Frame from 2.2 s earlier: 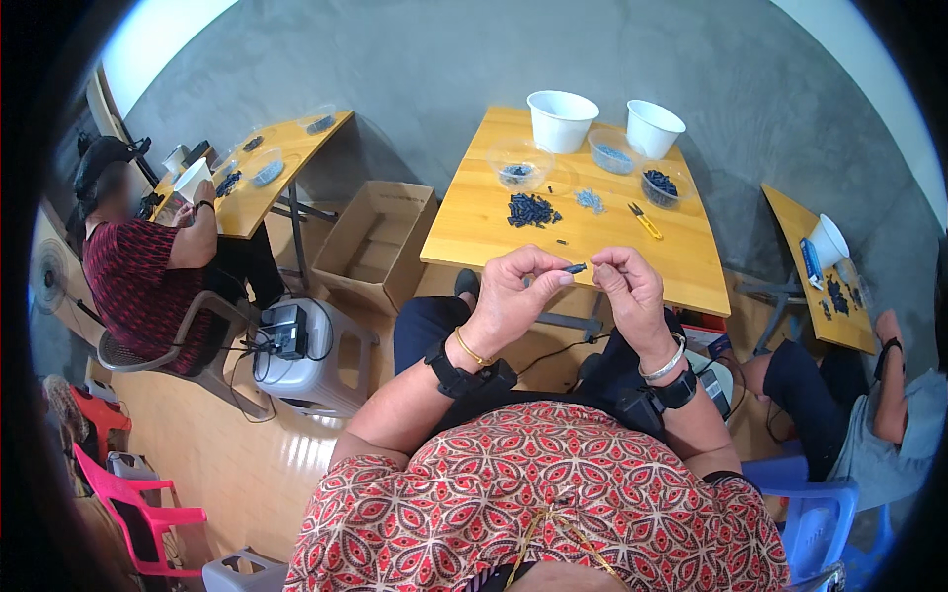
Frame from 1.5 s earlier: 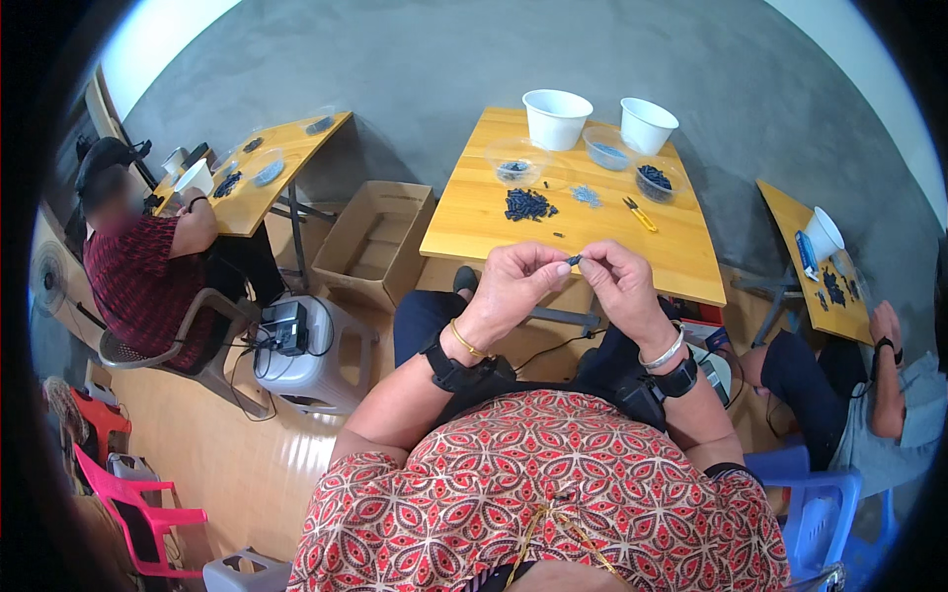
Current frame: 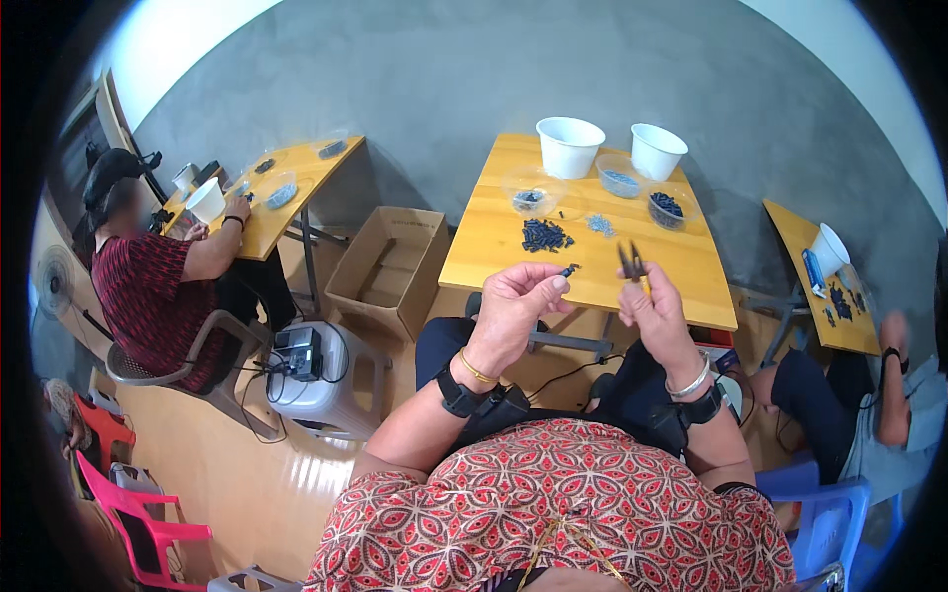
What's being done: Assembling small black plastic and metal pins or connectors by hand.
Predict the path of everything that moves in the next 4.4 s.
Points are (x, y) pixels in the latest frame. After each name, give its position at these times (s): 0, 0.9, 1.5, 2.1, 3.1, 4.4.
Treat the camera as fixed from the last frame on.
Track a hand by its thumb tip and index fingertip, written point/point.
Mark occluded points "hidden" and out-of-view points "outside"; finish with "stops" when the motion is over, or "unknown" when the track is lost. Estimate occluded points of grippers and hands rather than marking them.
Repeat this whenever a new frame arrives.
yellow thread snips: (638, 274) (609, 305) (607, 296) (601, 293) (608, 297) (643, 263)
right hand: (625, 291)/(616, 281) (606, 326)/(596, 286) (606, 318)/(590, 268) (605, 312)/(588, 267) (611, 307)/(598, 277) (572, 280)/(574, 276)

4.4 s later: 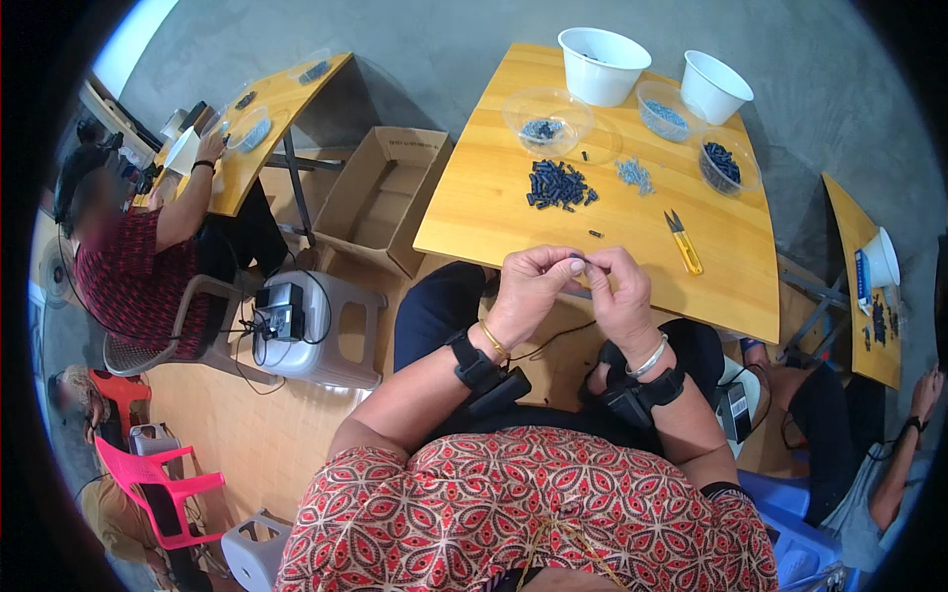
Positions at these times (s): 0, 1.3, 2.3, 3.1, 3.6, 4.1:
small black plastic connector: (581, 262) (599, 249) hidden hidden hidden hidden
left hand: (575, 264)/(580, 263) (594, 246)/(592, 246) (531, 196)/(541, 196) (502, 232)/(514, 232) (543, 240)/(544, 234) (544, 251)/(520, 202)
right hand: (588, 270)/(590, 266) (606, 268)/(612, 251) (566, 255)/(566, 255) (600, 244)/(595, 245) (597, 233)/(596, 235) (569, 204)/(565, 196)

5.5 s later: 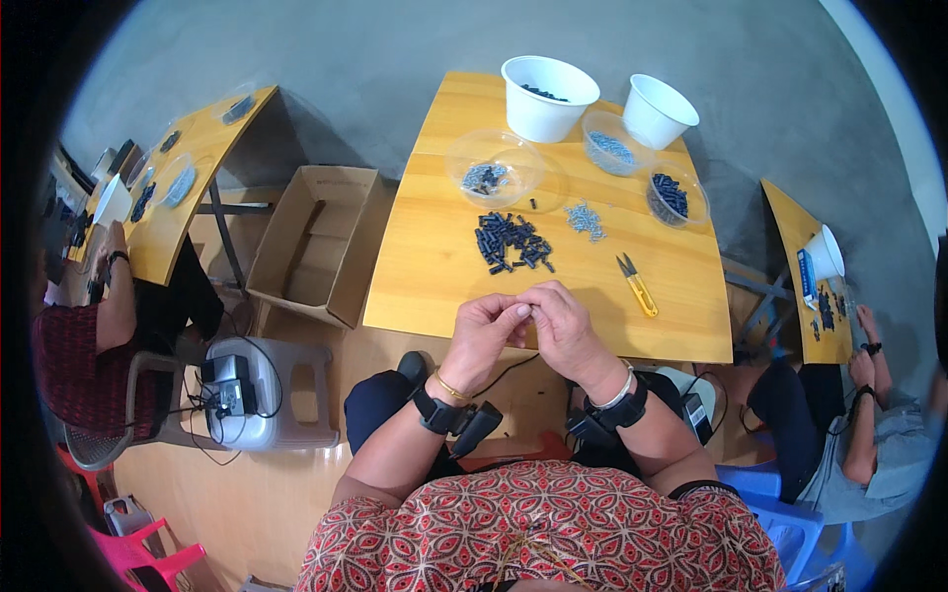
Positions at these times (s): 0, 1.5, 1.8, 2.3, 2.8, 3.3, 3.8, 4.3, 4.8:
small black plastic connector: (530, 309) (524, 300) (520, 298) (511, 292) (516, 294) (505, 290) (513, 295) (514, 299) (521, 300)
small grey pin: hidden hidden hidden hidden hidden (545, 265) (524, 290) (521, 294) hidden
left hand: (522, 312)/(528, 310) (515, 306)/(523, 301) (511, 303)/(519, 300) (502, 295)/(512, 295) (506, 299)/(515, 294) (496, 296)/(506, 287) (508, 304)/(513, 289) (514, 307)/(518, 298) (520, 313)/(522, 303)
right hand: (534, 312)/(526, 301) (601, 245)/(601, 242) (604, 248)/(602, 240) (595, 256)/(590, 248) (544, 229)/(545, 226) (551, 272)/(547, 267) (531, 290)/(528, 282) (527, 295)/(526, 290) (529, 298)/(530, 294)

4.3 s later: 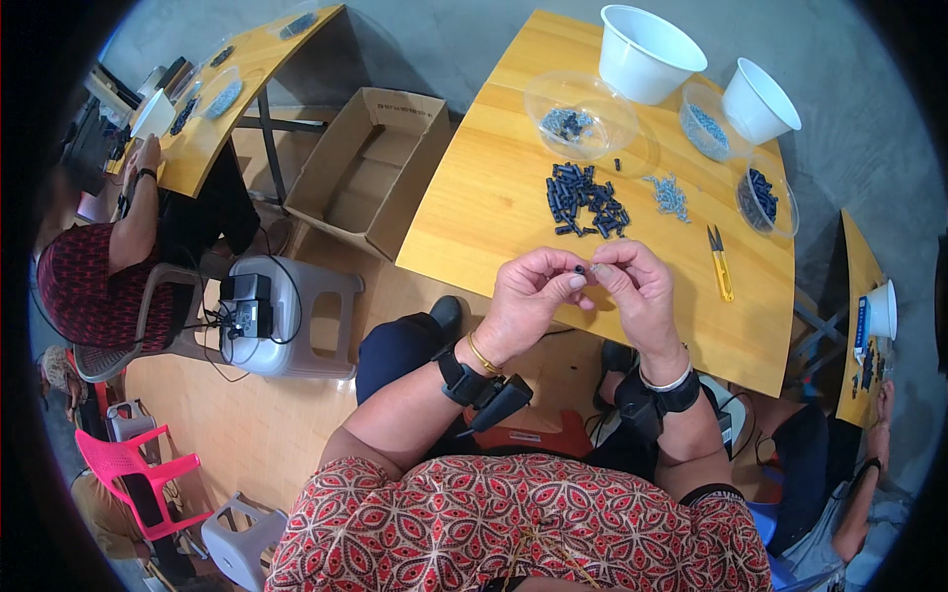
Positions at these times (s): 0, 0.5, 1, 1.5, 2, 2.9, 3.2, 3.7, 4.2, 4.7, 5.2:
small black plastic connector: (579, 271) (587, 274) (588, 275) (590, 285) (595, 281) (591, 278) (591, 278) (593, 286) (593, 273) (593, 275) (603, 282)
small black plastic insert: (619, 232) (619, 232) (619, 232) (619, 232) (619, 237) (603, 279) (601, 282) (599, 288) (600, 274) hidden hidden
left hand: (577, 280)/(584, 270) (582, 288)/(587, 277) (580, 287)/(586, 279) (582, 290)/(587, 289) (588, 290)/(593, 287) (584, 286)/(596, 276) (583, 287)/(595, 279) (585, 290)/(594, 288) (583, 279)/(591, 276) (581, 277)/(589, 271) (597, 292)/(600, 285)
right hand: (595, 270)/(595, 263) (596, 274)/(599, 269) (604, 283)/(602, 264) (584, 312)/(593, 270) (623, 241)/(631, 237) (614, 278)/(611, 272) (604, 286)/(607, 281) (603, 291)/(605, 290) (616, 279)/(611, 270) (602, 285)/(604, 281) (610, 295)/(611, 291)

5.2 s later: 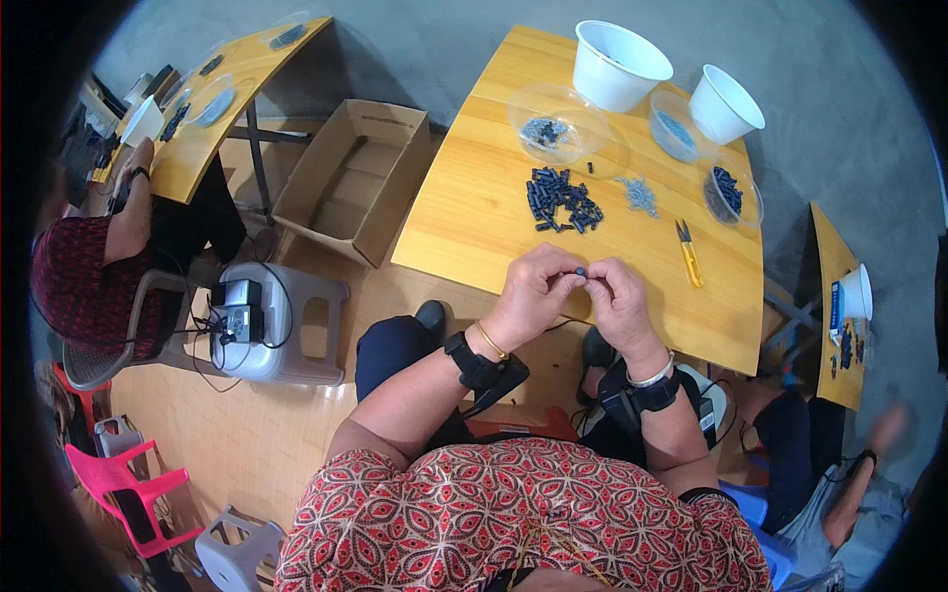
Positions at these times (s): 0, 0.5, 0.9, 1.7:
left hand: (576, 282)/(578, 275) (574, 293)/(577, 288) (571, 294)/(569, 296) (568, 294)/(568, 300)
right hand: (588, 285)/(588, 281) (607, 263)/(605, 251) (592, 241)/(585, 232) (581, 252)/(580, 255)

